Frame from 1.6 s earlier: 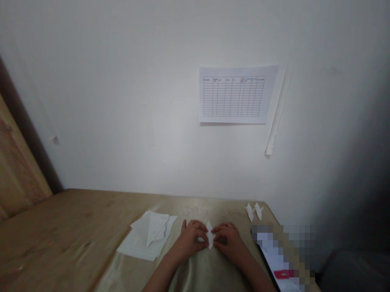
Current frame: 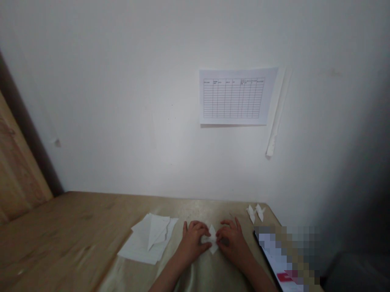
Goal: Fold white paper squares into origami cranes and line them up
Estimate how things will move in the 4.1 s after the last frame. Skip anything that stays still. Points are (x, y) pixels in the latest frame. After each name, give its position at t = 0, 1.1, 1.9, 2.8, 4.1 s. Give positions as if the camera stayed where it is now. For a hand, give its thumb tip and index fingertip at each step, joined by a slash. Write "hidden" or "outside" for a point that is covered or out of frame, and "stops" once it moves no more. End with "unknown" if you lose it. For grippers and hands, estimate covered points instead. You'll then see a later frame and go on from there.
left hand: (210, 246)/(211, 238) (210, 238)/(209, 239) (206, 241)/(208, 233) (207, 241)/(210, 237) (209, 246)/(209, 237)
right hand: (221, 243)/(217, 242) (216, 238)/(218, 239) (220, 241)/(215, 234) (219, 240)/(216, 234) (216, 244)/(215, 238)

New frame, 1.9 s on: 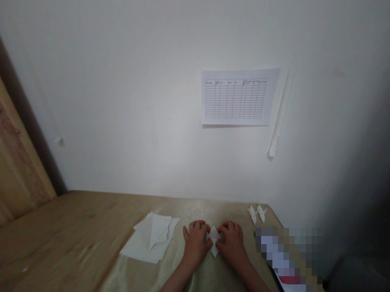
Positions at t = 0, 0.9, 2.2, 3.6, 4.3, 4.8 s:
left hand: (208, 241)/(210, 233) (209, 241)/(212, 238) (211, 246)/(210, 238) (213, 251)/(210, 240) (212, 236)/(213, 233) (212, 233)/(214, 232)
right hand: (221, 241)/(217, 234) (221, 240)/(217, 235) (218, 244)/(216, 238) (219, 240)/(218, 240) (219, 244)/(217, 245) (218, 244)/(217, 244)

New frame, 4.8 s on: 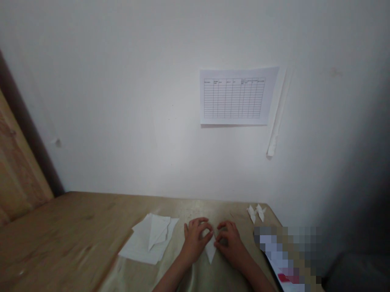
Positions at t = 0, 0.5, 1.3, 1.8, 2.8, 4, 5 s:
right hand: (218, 243)/(217, 244) (219, 237)/(217, 238) (217, 237)/(216, 238) (216, 238)/(216, 239) (218, 239)/(217, 241) (218, 241)/(216, 243) (219, 236)/(217, 237)

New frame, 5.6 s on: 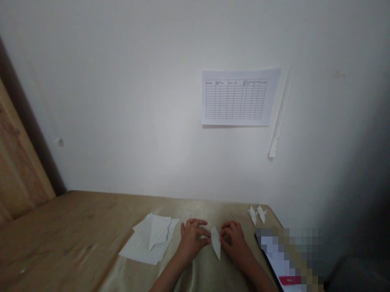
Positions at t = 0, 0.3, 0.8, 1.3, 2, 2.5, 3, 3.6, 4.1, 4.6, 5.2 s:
left hand: (210, 242)/(212, 238) (211, 243)/(211, 242) (212, 243)/(210, 242) (212, 245)/(210, 238) (209, 244)/(214, 224) (204, 238)/(207, 237) (210, 245)/(209, 242) (208, 244)/(205, 241) (203, 235)/(204, 228) (214, 263)/(217, 239) (211, 259)/(213, 233)
right hand: (223, 238)/(220, 239) (221, 242)/(219, 241) (220, 245)/(218, 242) (215, 248)/(217, 240) (221, 258)/(217, 239) (225, 243)/(216, 241) (219, 242)/(217, 239) (219, 242)/(217, 238) (220, 242)/(221, 242) (222, 240)/(220, 237) (223, 241)/(220, 237)

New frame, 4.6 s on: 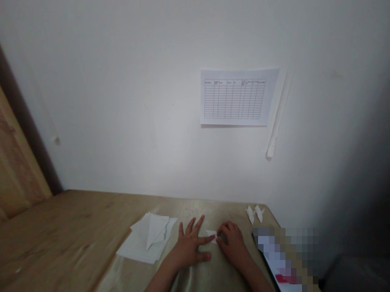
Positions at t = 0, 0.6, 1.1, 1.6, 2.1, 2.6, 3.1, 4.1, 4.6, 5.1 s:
left hand: (211, 262)/(214, 238) (209, 258)/(210, 233) (201, 231)/(204, 227) (199, 236)/(203, 236) (199, 234)/(202, 234) (206, 243)/(213, 230) (210, 245)/(210, 229) (200, 238)/(203, 238) (198, 238)/(201, 238) (196, 241)/(198, 237)

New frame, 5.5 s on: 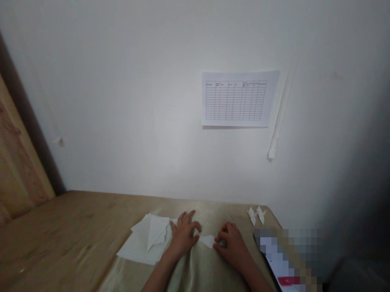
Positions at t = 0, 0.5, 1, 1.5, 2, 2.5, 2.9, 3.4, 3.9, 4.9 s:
partly folded white paper crane: (208, 241) (214, 234) (215, 237) (215, 236) (215, 234) (216, 237) (216, 237) stops
left hand: (194, 239)/(200, 231) (210, 246)/(215, 234) (214, 244)/(212, 228) (213, 244)/(209, 224) (217, 249)/(218, 232) (212, 235)/(211, 223) (211, 238)/(215, 224) (215, 240)/(220, 233) (217, 243)/(218, 232) (216, 241)/(210, 218)
right hand: (217, 246)/(216, 243) (218, 242)/(221, 242) (221, 242)/(222, 243) (221, 242)/(222, 243) (222, 243)/(222, 244) (222, 243)/(222, 243) (223, 244)/(222, 239) (223, 243)/(223, 232) (223, 243)/(224, 232) (222, 244)/(217, 231)

